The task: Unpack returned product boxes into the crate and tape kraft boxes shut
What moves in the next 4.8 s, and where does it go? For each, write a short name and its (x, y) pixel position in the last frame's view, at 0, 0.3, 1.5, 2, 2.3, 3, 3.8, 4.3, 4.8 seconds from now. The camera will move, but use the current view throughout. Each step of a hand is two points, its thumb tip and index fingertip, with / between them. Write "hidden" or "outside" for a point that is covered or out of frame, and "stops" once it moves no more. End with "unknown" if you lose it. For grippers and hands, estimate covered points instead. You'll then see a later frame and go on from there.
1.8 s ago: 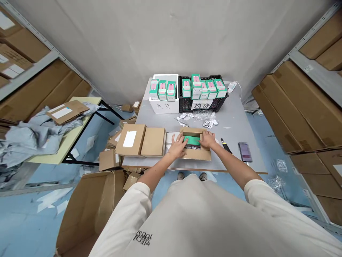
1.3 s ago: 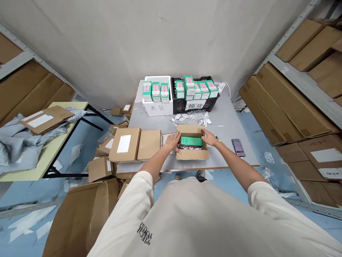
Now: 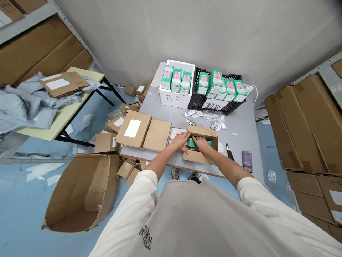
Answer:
open kraft box with yellowish tape: (200, 145) (200, 145) (196, 143) (198, 142) (201, 144) (201, 139) (190, 126) stops
green and white product box: (194, 143) (195, 141) (226, 152) (225, 153) stops
right hand: (196, 149)/(193, 138) (198, 147)/(196, 137) (229, 149)/(234, 145) (230, 148)/(228, 142) (226, 161)/(219, 147) (217, 150)/(217, 142) (205, 137)/(206, 129) (230, 153)/(228, 148) (234, 162)/(231, 154)

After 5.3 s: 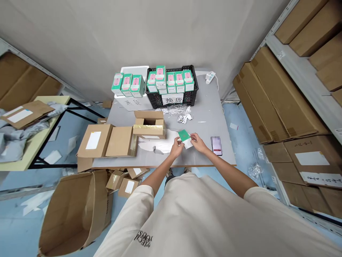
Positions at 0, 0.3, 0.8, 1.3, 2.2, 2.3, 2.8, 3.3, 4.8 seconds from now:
left hand: (182, 144)/(180, 138) (180, 143)/(177, 132) (175, 143)/(175, 134) (179, 142)/(178, 131) (180, 142)/(182, 129) (180, 142)/(183, 130) (179, 141)/(183, 134) (179, 142)/(180, 135) (183, 141)/(178, 125)
right hand: (192, 141)/(190, 135) (182, 141)/(184, 128) (183, 141)/(179, 131) (185, 141)/(180, 132) (182, 133)/(182, 131) (182, 135)/(182, 129) (189, 135)/(184, 133) (181, 137)/(184, 136) (183, 120)/(185, 114)

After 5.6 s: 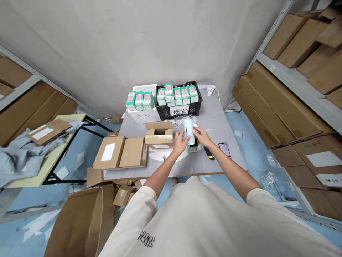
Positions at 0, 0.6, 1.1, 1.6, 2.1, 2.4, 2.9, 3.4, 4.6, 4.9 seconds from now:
pale blue bottle in clear wrap: (189, 131) (189, 132) (189, 132) (191, 130) (189, 131) (189, 130) (189, 132) (193, 134) stops
left hand: (190, 136)/(185, 129) (193, 138)/(186, 128) (191, 136)/(185, 128) (191, 135)/(185, 128) (191, 134)/(186, 128) (188, 131)/(185, 128) (188, 129)/(189, 132) (196, 140)/(192, 130) (188, 146)/(188, 135) (188, 145)/(186, 135)
right hand: (192, 131)/(190, 128) (192, 132)/(194, 130) (193, 132)/(195, 129) (194, 132)/(194, 127) (193, 133)/(193, 126) (194, 133)/(192, 126) (194, 131)/(191, 128) (196, 131)/(196, 118) (195, 136)/(195, 125) (194, 138)/(193, 126)

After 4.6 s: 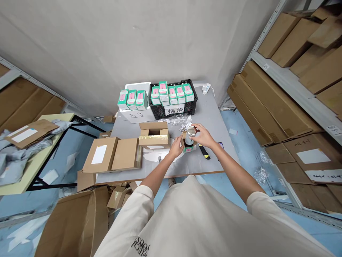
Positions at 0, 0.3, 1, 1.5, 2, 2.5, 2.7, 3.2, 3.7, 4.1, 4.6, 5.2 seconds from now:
green and white product box: (189, 146) (188, 146) (188, 145) (187, 146) (188, 146) (188, 146) (189, 146) (189, 146) (189, 146) (189, 146) (189, 147) (185, 131)
pale blue bottle in clear wrap: (189, 137) (188, 137) (188, 139) (187, 144) (188, 144) hidden hidden hidden hidden hidden hidden hidden
left hand: (183, 146)/(183, 135) (183, 146)/(181, 135) (183, 147)/(184, 136) (182, 147)/(185, 137) (182, 144)/(183, 141) (185, 147)/(187, 144) (183, 148)/(186, 144) (186, 149)/(187, 144) (185, 149)/(188, 145) (184, 150)/(188, 145) (188, 153)/(184, 148) (187, 139)/(180, 137)
right hand: (190, 137)/(190, 125) (190, 139)/(188, 127) (189, 142)/(188, 132) (188, 148)/(188, 141) (196, 141)/(196, 138) (193, 144)/(192, 138) (193, 144)/(192, 138) (195, 147)/(192, 144) (195, 149)/(192, 145) (194, 149)/(191, 145) (193, 140)/(195, 135) (191, 139)/(191, 131)

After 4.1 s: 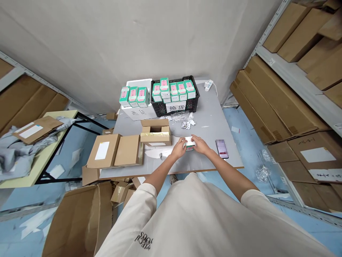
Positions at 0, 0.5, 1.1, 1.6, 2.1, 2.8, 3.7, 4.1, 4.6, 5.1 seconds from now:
green and white product box: (190, 143) (190, 144) (186, 128) (184, 105) (177, 91) (173, 84) stops
left hand: (185, 147)/(189, 143) (189, 151)/(184, 145) (188, 136)/(181, 134) (183, 116)/(179, 111) (177, 102)/(173, 93) (173, 104)/(172, 99) (162, 138)/(161, 133) (147, 144)/(145, 139) (145, 149)/(144, 142) (145, 156)/(143, 147)
right hand: (194, 147)/(191, 143) (194, 137)/(196, 132) (192, 136)/(191, 128) (186, 114)/(186, 109) unknown

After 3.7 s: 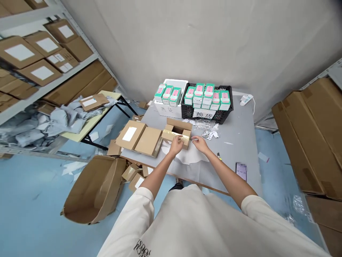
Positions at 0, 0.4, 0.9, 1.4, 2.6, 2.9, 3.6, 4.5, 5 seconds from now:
open kraft box with yellowish tape: (177, 133) (178, 134) (181, 135) (182, 137) (100, 126) (95, 131) (125, 167) stops
left hand: (182, 142)/(183, 136) (167, 142)/(167, 137) (164, 145)/(165, 139) (163, 153)/(164, 144) (75, 152)/(64, 143) (74, 155)/(67, 148) (101, 149)/(102, 141) (142, 147)/(144, 142) (147, 149)/(148, 143)
right hand: (194, 141)/(192, 139) (184, 146)/(184, 142) (181, 148)/(182, 144) (184, 154)/(188, 149) (89, 137)/(92, 130) (85, 142)/(87, 133) (114, 138)/(117, 133) (155, 138)/(155, 131) (161, 139)/(164, 133)

